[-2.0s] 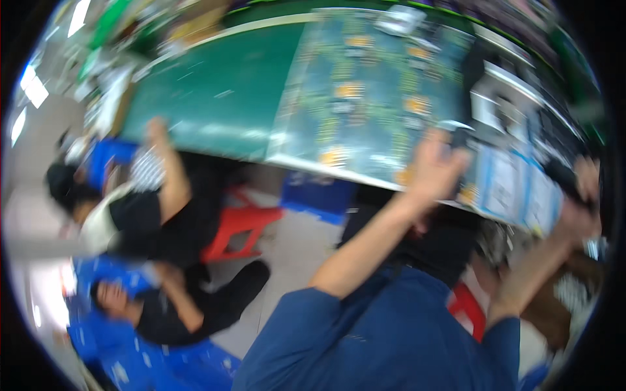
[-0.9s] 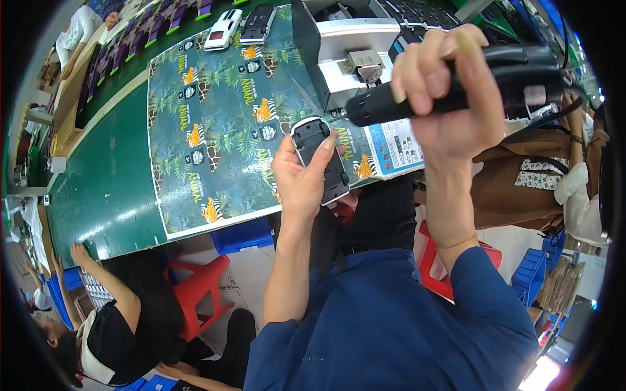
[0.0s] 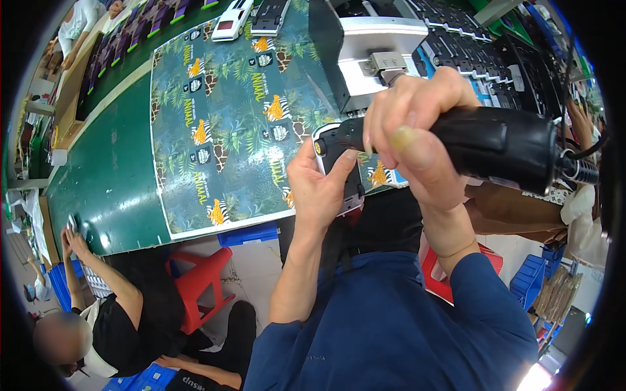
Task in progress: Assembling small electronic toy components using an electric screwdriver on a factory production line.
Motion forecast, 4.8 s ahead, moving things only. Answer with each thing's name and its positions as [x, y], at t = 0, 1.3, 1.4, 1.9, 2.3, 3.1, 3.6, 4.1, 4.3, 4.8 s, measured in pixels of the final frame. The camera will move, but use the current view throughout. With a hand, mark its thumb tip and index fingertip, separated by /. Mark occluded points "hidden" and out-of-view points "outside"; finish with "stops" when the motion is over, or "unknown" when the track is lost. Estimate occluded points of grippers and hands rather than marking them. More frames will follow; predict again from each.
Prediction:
black electric screwdriver: [455, 142] [519, 105] [495, 91] [435, 94] [459, 181] [443, 153] [480, 150] [491, 159] [538, 195] [548, 206]
white toy car with black underside: [340, 166] [395, 181] [389, 177] [368, 171] [359, 192] [307, 162] [165, 145] [78, 252] stops
left hand: [354, 150]/[345, 136] [341, 163]/[321, 124] [339, 163]/[319, 124] [331, 153]/[309, 118] [331, 143]/[315, 118] [339, 146]/[328, 123] [242, 141]/[214, 102] [257, 167]/[233, 147] [435, 136]/[433, 119] [484, 115]/[469, 91]
right hand: [402, 136]/[415, 124] [533, 57]/[526, 62] [490, 41]/[485, 41] [437, 22]/[422, 31] [435, 135]/[431, 137] [424, 158]/[425, 153] [479, 151]/[468, 135] [482, 161]/[478, 156] [523, 204]/[520, 188] [542, 218]/[540, 197]

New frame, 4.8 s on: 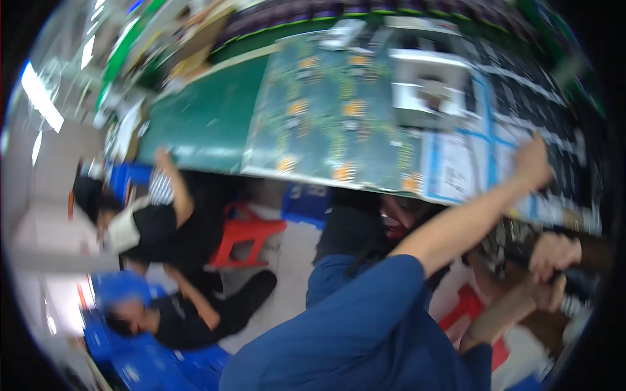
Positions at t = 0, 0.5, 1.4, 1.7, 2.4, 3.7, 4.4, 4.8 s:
black electric screwdriver: [565, 277] [538, 184] [461, 81] [434, 108] [422, 105] [460, 118] [424, 157] [422, 165]
white toy car with black underside: hidden [375, 148] [366, 149] [365, 153] [365, 155] [358, 145] [354, 144] [352, 142]
left hand: [544, 177]/[535, 149] [392, 136]/[391, 135] [379, 140]/[380, 137] [386, 144]/[387, 136] [391, 158]/[388, 141] [369, 150]/[364, 117] [365, 137]/[367, 120] [360, 134]/[363, 116]
right hand: [555, 287]/[561, 264] [556, 190]/[550, 185] [427, 46]/[442, 63] [398, 85]/[403, 90] [365, 101]/[385, 105] [439, 75]/[444, 94] [360, 151]/[386, 152] [375, 161]/[397, 161]

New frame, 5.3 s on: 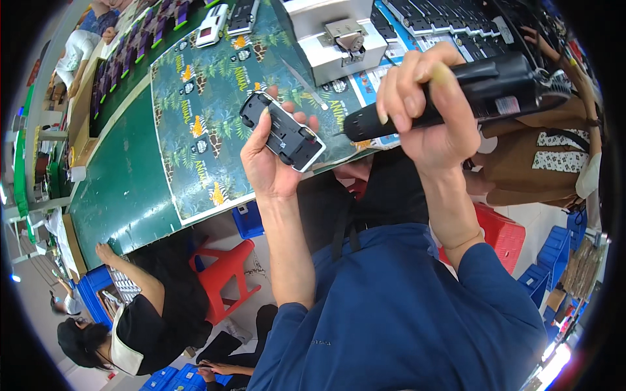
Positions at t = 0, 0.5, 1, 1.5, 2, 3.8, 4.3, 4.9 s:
black electric screwdriver: [455, 96] [385, 90] [402, 86] [441, 83] [424, 75] outside outside [383, 45]
white toy car with black underside: [283, 131] [189, 158] [139, 189] [145, 162] [72, 264] stops
white toy car with black underside: hidden hidden hidden hidden hidden [287, 141] [295, 135] [307, 137]
left hand: [263, 117]/[275, 89] [224, 88]/[258, 50] [191, 92]/[253, 54] [270, 109]/[236, 86] [165, 180]/[129, 171] [266, 125]/[284, 113] [289, 119]/[290, 112] [312, 116]/[309, 105]
right hand: [421, 81]/[410, 76] [327, 125]/[346, 109] [344, 120]/[364, 102] [403, 96]/[417, 83] [405, 71]/[417, 68] outside outside [310, 42]/[327, 41]

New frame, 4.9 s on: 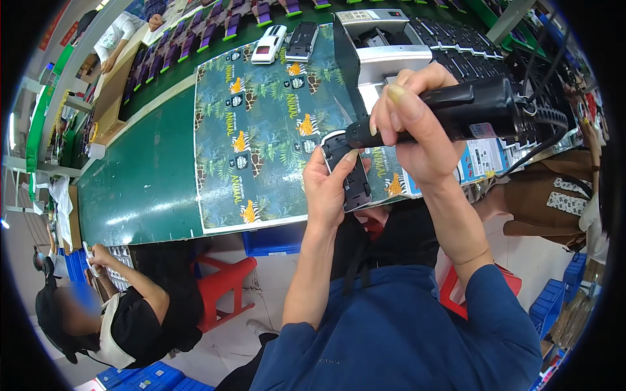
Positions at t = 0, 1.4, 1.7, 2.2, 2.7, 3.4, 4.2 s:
black electric screwdriver: [445, 115] [516, 99] [484, 79] [468, 165] [439, 168] [441, 186] [503, 178]
white toy car with black underside: [346, 171] [356, 189] [360, 178] [337, 186] [334, 175] [173, 243] [92, 247]
left hand: [354, 153]/[351, 142] [335, 166]/[324, 139] [341, 170]/[327, 141] [340, 163]/[324, 136] [340, 162]/[327, 137] [351, 131]/[341, 126] [302, 180]/[290, 164]
right hand: [395, 102]/[402, 101] [498, 68]/[491, 70] [436, 49]/[446, 57] [433, 149]/[434, 158] [367, 181]/[394, 175] [456, 200]/[444, 169] [502, 195]/[490, 166]

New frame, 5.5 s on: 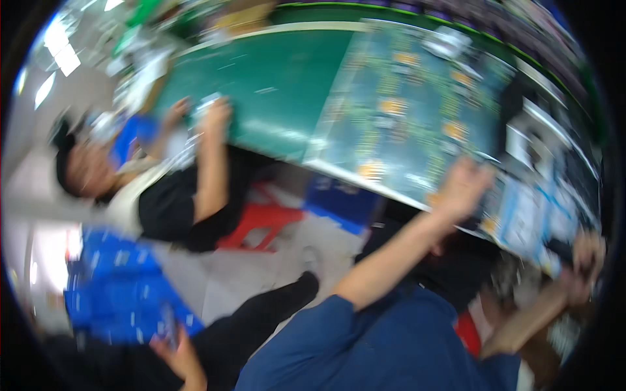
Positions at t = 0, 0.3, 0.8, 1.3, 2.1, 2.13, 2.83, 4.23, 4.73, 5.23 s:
black electric screwdriver: [572, 257] hidden [588, 161] [588, 211] [560, 191] [560, 190] [594, 224] [547, 243] [539, 244] [550, 236]
white toy car with black underside: [476, 191] [433, 188] [432, 182] [431, 184] [432, 200] [432, 200] [422, 182] [454, 189] [466, 182] [412, 112]
left hand: [488, 175]/[480, 171] [470, 164]/[469, 165] [477, 165]/[476, 166] [476, 177]/[475, 171] [485, 191]/[483, 175] [485, 191]/[482, 175] [468, 184]/[468, 161] [470, 197]/[467, 165] [477, 190]/[475, 164] [420, 155]/[417, 107]

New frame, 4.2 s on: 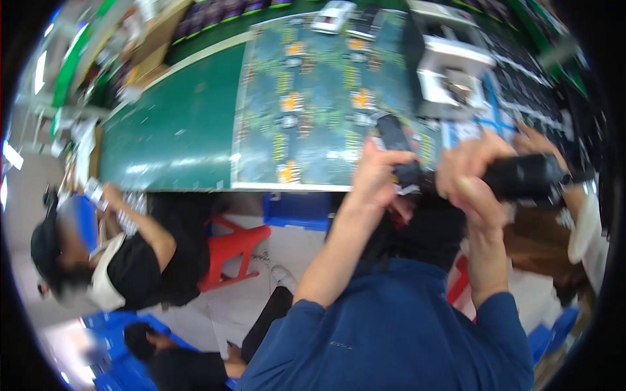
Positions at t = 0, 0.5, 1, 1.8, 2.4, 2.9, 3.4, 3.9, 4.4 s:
black electric screwdriver: [499, 179] [490, 184] [509, 165] [549, 208] [552, 233] hidden hidden hidden [563, 115]
white toy car with black underside: [399, 153] [404, 143] [330, 96] [98, 155] stops
white toy car with black underside: hidden hidden hidden hidden hidden [380, 140] [370, 141] [373, 142] [363, 150]
left hand: [407, 157]/[394, 127] [410, 149]/[401, 124] [341, 137]/[322, 92] [399, 153]/[400, 138] [519, 144]/[503, 107] [383, 113]/[384, 108] [374, 122]/[370, 113] [381, 125]/[375, 121] [366, 128]/[363, 123]
right hand: [457, 183]/[470, 177] [492, 192]/[486, 175] [520, 159]/[514, 156] [539, 214]/[538, 198] [568, 249]/[564, 239] unknown

